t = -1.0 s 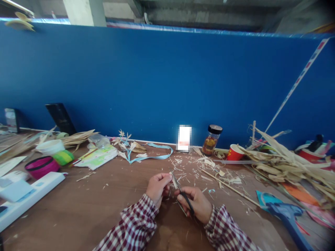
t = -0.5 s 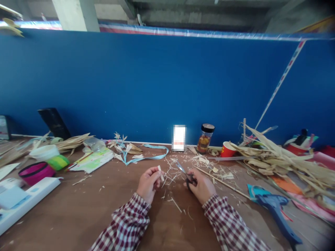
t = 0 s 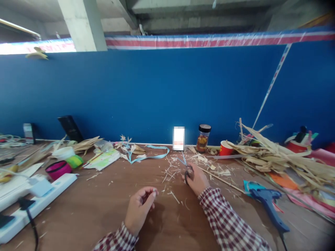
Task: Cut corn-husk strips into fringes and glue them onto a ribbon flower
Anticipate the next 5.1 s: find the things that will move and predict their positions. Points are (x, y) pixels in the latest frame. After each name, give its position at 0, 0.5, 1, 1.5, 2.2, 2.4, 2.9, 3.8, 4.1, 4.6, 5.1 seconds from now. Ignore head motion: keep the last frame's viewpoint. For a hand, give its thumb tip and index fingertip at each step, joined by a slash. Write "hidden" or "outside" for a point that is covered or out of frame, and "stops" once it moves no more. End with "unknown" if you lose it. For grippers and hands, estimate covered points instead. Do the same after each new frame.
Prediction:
small corn-husk strip: (155, 195) (143, 206) (143, 209) (143, 210) (157, 181) (160, 178) (167, 170) (166, 170) (167, 171) (173, 177) (177, 185)
left hand: (156, 193)/(156, 192) (143, 203)/(145, 205) (143, 204)/(145, 208) (144, 204)/(145, 207) (159, 182)/(161, 180) (161, 178)/(164, 176) (168, 171)/(170, 168) (167, 171)/(168, 172) (168, 172)/(168, 171) (176, 178)/(175, 179) (179, 184)/(177, 188)
right hand: (186, 175)/(188, 164) (186, 176)/(187, 165) (186, 180)/(188, 169) (186, 181)/(188, 171) (184, 183)/(186, 172) (184, 183)/(185, 172) (183, 179)/(186, 170) (178, 177)/(181, 166) (191, 167)/(183, 166) (198, 164)/(186, 163) (192, 167)/(187, 161)

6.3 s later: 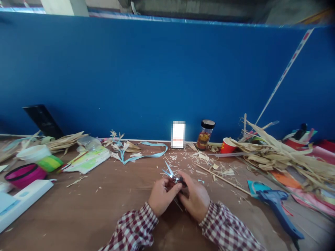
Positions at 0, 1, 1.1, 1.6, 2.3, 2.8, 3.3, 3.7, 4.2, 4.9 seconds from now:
black-handled scissors: (174, 178) (173, 174) (172, 173) (159, 168) (160, 169) (156, 167) (159, 168) (162, 172) (166, 176) (170, 179)
left hand: (180, 184)/(180, 184) (171, 179)/(172, 182) (170, 177)/(170, 180) (159, 168)/(158, 168) (159, 169)/(159, 168) (155, 166)/(154, 166) (158, 167)/(158, 168) (161, 169)/(162, 171) (163, 171)/(165, 173) (169, 176)/(170, 179)
right hand: (181, 191)/(178, 172) (189, 181)/(184, 170) (193, 175)/(192, 166) unknown

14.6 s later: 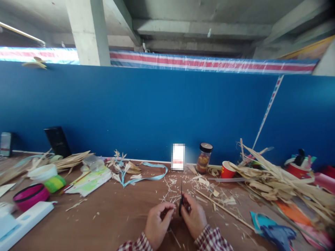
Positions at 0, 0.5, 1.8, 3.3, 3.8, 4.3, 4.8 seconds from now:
small corn-husk strip: (174, 208) (171, 206) (169, 206) (166, 203) (168, 202) stops
left hand: (174, 209)/(177, 209) (171, 209)/(175, 209) (171, 208)/(173, 210) (170, 207)/(168, 198) (170, 203)/(170, 202) stops

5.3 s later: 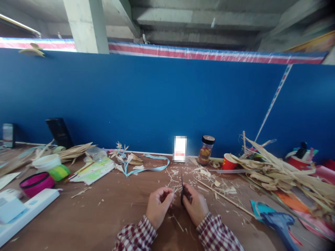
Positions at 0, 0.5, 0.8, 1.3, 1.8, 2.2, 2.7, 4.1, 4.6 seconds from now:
black-handled scissors: (183, 190) (183, 190) (183, 190) (183, 190) (183, 190) (182, 190) (182, 190) (176, 187) (176, 190)
small corn-husk strip: (173, 192) (173, 192) (173, 192) (174, 192) (174, 192) (174, 192) (174, 192) (166, 182) (168, 183)
left hand: (174, 193)/(174, 193) (174, 193)/(174, 194) (174, 193)/(175, 193) (174, 194)/(175, 194) (175, 194)/(175, 195) (175, 193)/(175, 195) (174, 193)/(175, 195) (166, 178)/(166, 179) (168, 180)/(166, 180)
right hand: (185, 195)/(181, 184) (185, 195)/(181, 183) (185, 195)/(180, 183) (185, 195)/(181, 184) (185, 196)/(180, 184) (185, 196)/(180, 184) (185, 196)/(180, 184) (174, 198)/(175, 184) (174, 200)/(173, 187)

